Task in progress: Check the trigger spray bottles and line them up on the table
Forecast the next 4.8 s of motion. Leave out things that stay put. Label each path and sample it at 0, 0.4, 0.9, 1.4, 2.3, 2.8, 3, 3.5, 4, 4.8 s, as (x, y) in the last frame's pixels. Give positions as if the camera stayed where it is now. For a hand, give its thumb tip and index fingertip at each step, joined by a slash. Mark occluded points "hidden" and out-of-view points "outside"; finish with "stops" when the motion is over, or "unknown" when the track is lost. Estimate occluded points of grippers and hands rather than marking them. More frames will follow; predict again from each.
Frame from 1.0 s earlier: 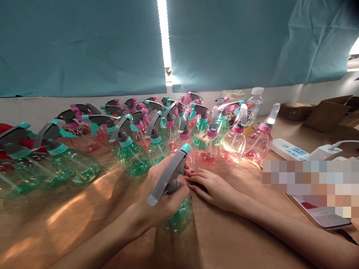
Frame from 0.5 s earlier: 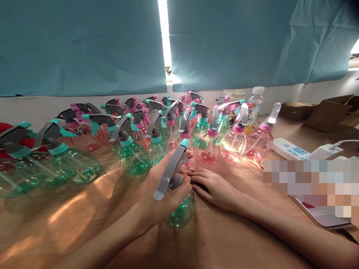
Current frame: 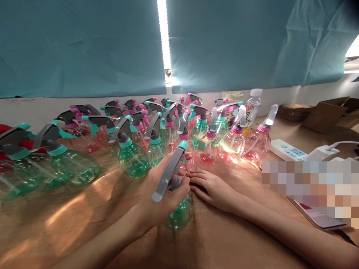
left hand: (186, 175)/(192, 155) (186, 176)/(193, 158) (187, 175)/(191, 157) (187, 177)/(193, 157) (185, 181)/(184, 178) (186, 174)/(191, 159) (186, 175)/(191, 155) (185, 176)/(192, 158) (185, 180)/(196, 153) (189, 179)/(193, 170)

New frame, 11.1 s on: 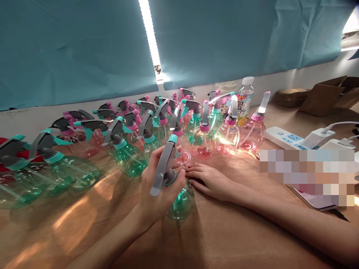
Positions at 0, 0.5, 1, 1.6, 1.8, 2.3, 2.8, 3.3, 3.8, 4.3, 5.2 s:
green spray bottle with grey and teal trigger: (174, 185) (173, 183) (174, 183) (172, 184) (174, 183) (146, 195) (85, 192) (101, 167) (104, 160) (104, 159) (99, 159)
green spray bottle with grey and teal trigger: (126, 152) (126, 152) (126, 152) (126, 152) (126, 152) (126, 152) (126, 152) (126, 152) (126, 157) (126, 157) (123, 165)
left hand: (183, 170)/(177, 151) (182, 170)/(181, 149) (182, 172)/(182, 149) (181, 169)/(184, 156) (183, 169)/(182, 147) (153, 182)/(149, 163) (86, 177)/(89, 170) (101, 155)/(100, 151) (106, 147)/(102, 145) (104, 146)/(102, 143) (99, 195)/(93, 175)
right hand: (189, 181)/(181, 178) (189, 182)/(181, 178) (189, 183)/(181, 178) (189, 182)/(181, 177) (189, 182)/(181, 178) (189, 187)/(181, 183) (159, 192)/(151, 186) (122, 169)/(128, 148) (116, 164)/(127, 150) (116, 166)/(128, 155) (114, 177)/(126, 164)

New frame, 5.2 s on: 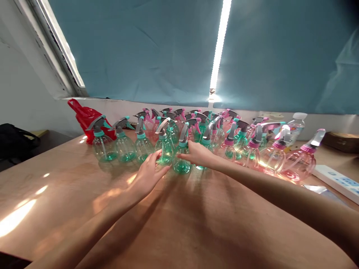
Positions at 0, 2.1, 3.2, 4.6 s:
green spray bottle with grey and teal trigger: (182, 151) (220, 172) (219, 173) (221, 170)
left hand: (169, 164)/(163, 151) (226, 162)/(231, 155) (226, 164)/(227, 164) (232, 159)/(229, 157)
right hand: (178, 156)/(183, 151) (229, 188)/(223, 178) stops

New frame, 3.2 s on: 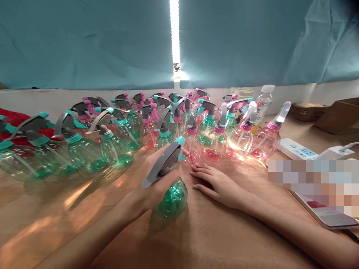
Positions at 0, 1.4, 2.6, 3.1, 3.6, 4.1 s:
left hand: (178, 170)/(179, 169) (184, 162)/(182, 159) (183, 162)/(188, 151) (178, 167)/(177, 168) (180, 163)/(179, 165) (181, 161)/(186, 149)

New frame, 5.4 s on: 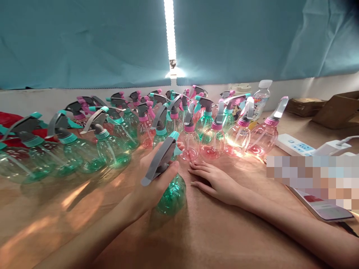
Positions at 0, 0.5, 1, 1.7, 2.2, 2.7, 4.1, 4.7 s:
left hand: (178, 160)/(180, 160) (179, 162)/(182, 150) (173, 166)/(177, 165) (177, 163)/(181, 157) (177, 162)/(179, 155) (177, 162)/(182, 149) (175, 165)/(178, 168) (178, 164)/(176, 165)

